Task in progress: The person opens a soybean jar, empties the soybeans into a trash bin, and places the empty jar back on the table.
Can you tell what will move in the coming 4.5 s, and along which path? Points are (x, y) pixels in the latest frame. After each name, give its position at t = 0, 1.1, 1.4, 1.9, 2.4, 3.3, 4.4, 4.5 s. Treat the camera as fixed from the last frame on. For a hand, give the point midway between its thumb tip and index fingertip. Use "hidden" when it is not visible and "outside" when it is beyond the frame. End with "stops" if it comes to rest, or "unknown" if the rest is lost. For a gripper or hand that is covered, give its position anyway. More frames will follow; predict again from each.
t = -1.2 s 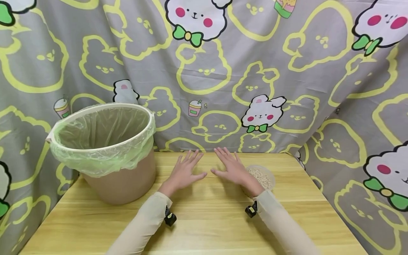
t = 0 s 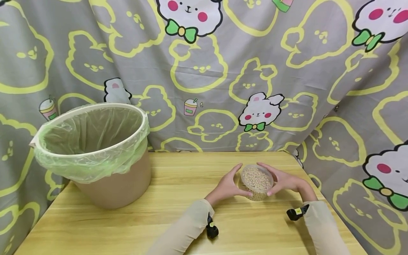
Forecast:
clear plastic jar: (256, 182) (251, 180) (242, 173) (222, 153) (203, 146) (200, 144) (197, 147) (197, 148)
round translucent lid: (257, 177) (252, 176) (243, 168) (222, 148) (204, 141) (200, 141) (197, 144) (196, 145)
soybeans: (256, 181) (250, 180) (242, 172) (221, 152) (203, 144) (200, 142) (196, 145) (196, 146)
left hand: (248, 180) (245, 178) (237, 170) (213, 150) (198, 141) (196, 141) stops
right hand: (265, 178) (258, 179) (250, 171) (229, 151) (211, 144) (204, 145) (201, 149) (200, 149)

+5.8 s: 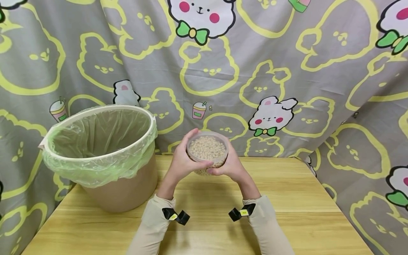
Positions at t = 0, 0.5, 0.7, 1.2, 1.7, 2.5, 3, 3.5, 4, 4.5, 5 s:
clear plastic jar: (208, 152) (210, 150) (210, 151) (212, 151) (218, 147) (230, 142) (227, 143) (225, 144) stops
round translucent lid: (208, 148) (209, 145) (204, 141) (195, 137) (188, 135) (198, 158) (201, 170) (201, 173) stops
soybeans: (208, 149) (209, 148) (209, 148) (213, 148) (218, 144) (230, 140) (227, 140) (225, 141) stops
left hand: (204, 146) (205, 143) (201, 140) (191, 137) (183, 136) (196, 155) (200, 167) (198, 173) (197, 168) (185, 134) (151, 129)
right hand: (212, 153) (213, 150) (212, 151) (215, 149) (223, 146) (234, 141) (232, 142) (229, 143) stops

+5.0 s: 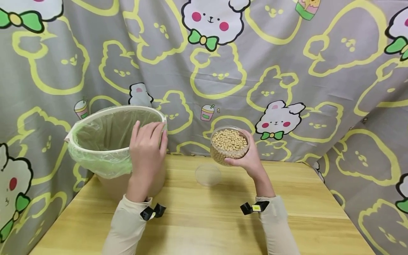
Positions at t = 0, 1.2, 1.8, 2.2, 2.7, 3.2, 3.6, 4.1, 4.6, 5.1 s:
clear plastic jar: (229, 146) (192, 112) (176, 107) (171, 105) (169, 104) (168, 103) (167, 103) (166, 102) stops
soybeans: (229, 142) (191, 109) (174, 107) (168, 106) (165, 107) (165, 108) (163, 108) (162, 110) stops
left hand: (163, 127) (154, 134) stops
right hand: (234, 145) (195, 107) (177, 104) (172, 102) (170, 102) (170, 102) (168, 102) (166, 102) (165, 101) (163, 101)

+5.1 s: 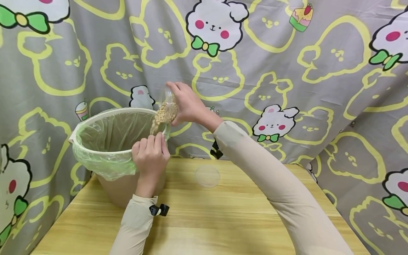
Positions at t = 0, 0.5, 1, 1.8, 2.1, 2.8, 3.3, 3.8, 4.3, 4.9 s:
clear plastic jar: (169, 106) (167, 106) (166, 106) (165, 107) (164, 108) (160, 109) (158, 107) (155, 108) (153, 110) (150, 110)
soybeans: (166, 113) (164, 115) (164, 116) (163, 119) (163, 119) (163, 121) (161, 119) (159, 121) (159, 124) hidden
right hand: (168, 104) (166, 104) (165, 104) (165, 106) (163, 107) (161, 109) (159, 105) (154, 102) (153, 101) (148, 100)

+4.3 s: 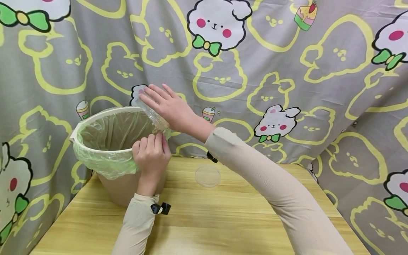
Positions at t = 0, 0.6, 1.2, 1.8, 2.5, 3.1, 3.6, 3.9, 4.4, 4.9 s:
clear plastic jar: (154, 112) (151, 113) (152, 114) (157, 109) (157, 106) (197, 107) (231, 134) (236, 148) (236, 165) (236, 169)
right hand: (154, 103) (149, 102) (148, 101) (155, 94) (159, 93) (199, 107) (234, 135) (239, 149) (240, 164) (240, 168)

